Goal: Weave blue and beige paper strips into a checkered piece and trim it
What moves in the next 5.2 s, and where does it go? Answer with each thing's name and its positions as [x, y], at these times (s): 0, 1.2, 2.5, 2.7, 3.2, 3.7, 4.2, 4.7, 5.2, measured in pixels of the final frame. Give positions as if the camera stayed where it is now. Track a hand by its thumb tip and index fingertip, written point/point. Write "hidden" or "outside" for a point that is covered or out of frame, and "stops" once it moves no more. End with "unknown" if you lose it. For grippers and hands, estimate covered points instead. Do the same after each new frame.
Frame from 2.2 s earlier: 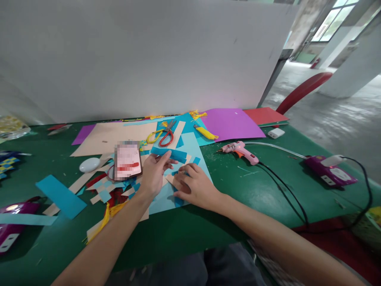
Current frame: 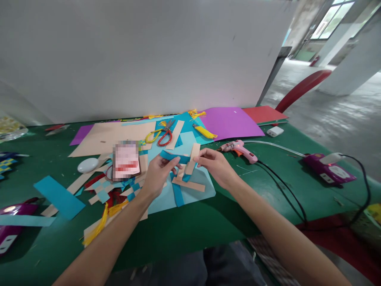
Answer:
folded blue paper strip: [176, 157] [184, 161] [187, 161] [188, 158] [192, 156] [195, 156] stops
folded beige paper strip: [193, 159] [185, 158] [182, 168] [178, 169] [177, 170] [180, 168] [180, 170] stops
left hand: [180, 159]/[179, 159] [181, 157]/[181, 163] [186, 163]/[183, 161] [185, 162]/[181, 156] [184, 162]/[181, 159] [185, 162]/[183, 158] [182, 160]/[182, 156] stops
right hand: [196, 159]/[198, 159] [188, 168]/[187, 163] [194, 163]/[195, 170] [196, 161]/[199, 169] [193, 162]/[189, 160] [194, 157]/[193, 166] stops

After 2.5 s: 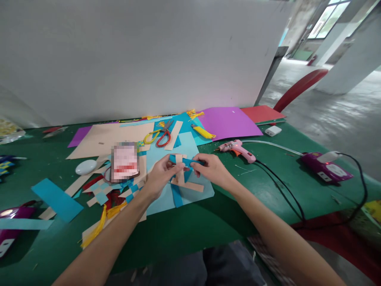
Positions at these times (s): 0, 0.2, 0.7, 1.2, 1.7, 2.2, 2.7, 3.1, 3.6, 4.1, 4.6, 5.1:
folded blue paper strip: [185, 161] [186, 159] [190, 157] [193, 157] [194, 156] [194, 157] [194, 157] [193, 157] [193, 156] [192, 156] [195, 158] [199, 160]
folded beige paper strip: [180, 169] [176, 170] [176, 171] [178, 169] [178, 171] [178, 173] [179, 173] [177, 177] [177, 177] [179, 174] [180, 173] [183, 172]
left hand: [184, 164]/[181, 162] [183, 163]/[179, 157] [182, 163]/[179, 160] [183, 163]/[182, 159] [180, 161]/[180, 156] [179, 161]/[179, 157] [180, 161]/[180, 158] [179, 160]/[178, 157] [179, 160]/[177, 157] [174, 158]/[174, 155] [175, 159]/[175, 155] [178, 164]/[181, 159]
right hand: [192, 164]/[194, 171] [194, 162]/[197, 170] [191, 163]/[188, 160] [192, 158]/[191, 166] [192, 160]/[192, 167] [190, 160]/[190, 168] [191, 159]/[190, 168] [195, 155]/[193, 166] [195, 154]/[194, 166] [196, 153]/[195, 164] [187, 163]/[187, 168] [188, 163]/[192, 171]

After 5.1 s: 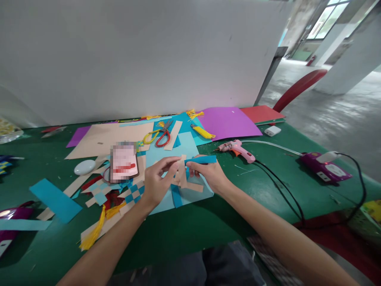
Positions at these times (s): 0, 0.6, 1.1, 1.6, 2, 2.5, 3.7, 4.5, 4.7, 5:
folded blue paper strip: [199, 160] [198, 161] [189, 155] [177, 145] [178, 144] [179, 146] [184, 149] stops
folded beige paper strip: [182, 172] [182, 177] [175, 170] [169, 166] [169, 170] [169, 172] [173, 173] stops
folded beige paper strip: hidden hidden hidden [180, 163] [180, 163] [188, 161] hidden hidden [183, 171] [210, 159]
folded blue paper strip: [186, 174] [186, 174] [186, 174] [186, 174] [186, 174] [182, 181] [183, 182] [184, 181] [187, 179] [194, 177]
left hand: [177, 164]/[181, 159] [180, 165]/[181, 161] [172, 159]/[173, 155] [162, 151]/[162, 149] [163, 150]/[163, 149] [165, 151]/[163, 149] [169, 153]/[167, 150] stops
right hand: [188, 163]/[191, 171] [187, 165]/[191, 172] [194, 154]/[196, 165] [192, 163]/[189, 162] [182, 179]/[175, 173] [181, 180]/[178, 177] [182, 178]/[184, 178] [185, 175]/[182, 176] [187, 170]/[181, 170] [206, 147]/[204, 143]

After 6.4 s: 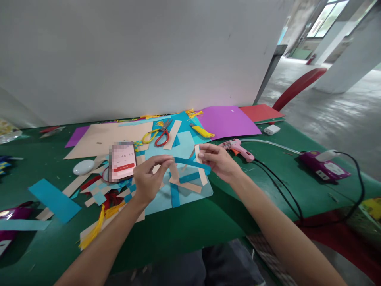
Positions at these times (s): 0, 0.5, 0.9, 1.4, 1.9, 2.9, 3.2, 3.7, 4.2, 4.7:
folded blue paper strip: [190, 162] [188, 154] [189, 157] [187, 152] [190, 155] [192, 156] [192, 156] [193, 159] stops
folded beige paper strip: [174, 169] [171, 167] [172, 169] [172, 169] [174, 170] [175, 171] [175, 171] [176, 174] [180, 178] [180, 175]
folded beige paper strip: [201, 167] [198, 165] [199, 164] [197, 163] [192, 171] [184, 175] [184, 175] [184, 175] [188, 177] [188, 177]
left hand: [170, 162]/[171, 159] [166, 159]/[167, 156] [168, 160]/[168, 156] [167, 158]/[166, 155] [169, 161]/[171, 156] [171, 160]/[172, 157] [171, 159]/[172, 157] [173, 162]/[174, 159] [176, 162]/[179, 161] [177, 165]/[178, 164]
right hand: [199, 154]/[198, 147] [200, 156]/[197, 145] [195, 161]/[192, 154] [194, 158]/[190, 160] [186, 165]/[183, 168] [181, 169]/[182, 176] [181, 169]/[182, 176] [185, 166]/[183, 160] [186, 163]/[188, 165] [186, 163]/[189, 167]

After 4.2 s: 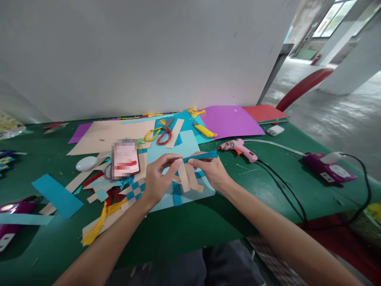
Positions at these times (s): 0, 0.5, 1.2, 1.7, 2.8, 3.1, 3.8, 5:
folded blue paper strip: [198, 157] [198, 157] [197, 157] [174, 140] [169, 138] [176, 143] [184, 152] [189, 158]
folded beige paper strip: [183, 176] [183, 173] [180, 171] [162, 159] [160, 161] [162, 163] [167, 168] [171, 172]
folded beige paper strip: [191, 176] [191, 175] [188, 174] [170, 161] [167, 161] [170, 164] [173, 172] [177, 176]
folded beige paper strip: [196, 188] [196, 188] [196, 188] [196, 188] [183, 174] [211, 190] [218, 164] [204, 156]
left hand: [179, 161]/[182, 159] [180, 163]/[181, 162] [180, 161]/[181, 162] [156, 146]/[156, 145] [153, 144]/[153, 144] [159, 147]/[160, 146] [168, 151]/[168, 152] [176, 155]/[176, 157]
right hand: [189, 162]/[191, 163] [189, 162]/[192, 165] [188, 164]/[190, 165] [182, 171]/[181, 168] [185, 172]/[182, 174] [193, 159]/[189, 161] [218, 143]/[210, 136] [213, 145]/[212, 133]

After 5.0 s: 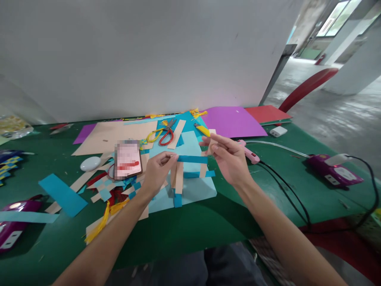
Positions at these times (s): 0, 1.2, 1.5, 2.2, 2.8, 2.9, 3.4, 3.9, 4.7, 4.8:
folded blue paper strip: [191, 159] [183, 151] [184, 151] [181, 146] [181, 146] [180, 146] [182, 146] [183, 149] [190, 153] [190, 153]
folded beige paper strip: [173, 173] [169, 167] [169, 166] [166, 164] [166, 163] [166, 163] [167, 163] [168, 165] [173, 167] [173, 167]
folded beige paper strip: [179, 176] [176, 170] [175, 169] [173, 167] [173, 166] [173, 166] [174, 166] [176, 169] [179, 170] [180, 170]
folded beige paper strip: [206, 158] [197, 158] [197, 161] [205, 153] [202, 155] [202, 155] [201, 156] [197, 160] [190, 167] [190, 168]
left hand: [178, 156]/[178, 158] [167, 152]/[167, 152] [166, 152]/[166, 153] [163, 149]/[163, 149] [163, 149]/[163, 149] [163, 149]/[163, 149] [165, 150]/[164, 150] [166, 151]/[166, 152] [172, 155]/[173, 155] [173, 155]/[174, 156]
right hand: [215, 146]/[213, 134] [195, 156]/[198, 140] [193, 159]/[190, 160] [205, 148]/[197, 153] [204, 150]/[195, 155] [204, 150]/[195, 156] [201, 151]/[196, 161] [197, 155]/[190, 160] [189, 162]/[190, 175] [189, 162]/[194, 174]

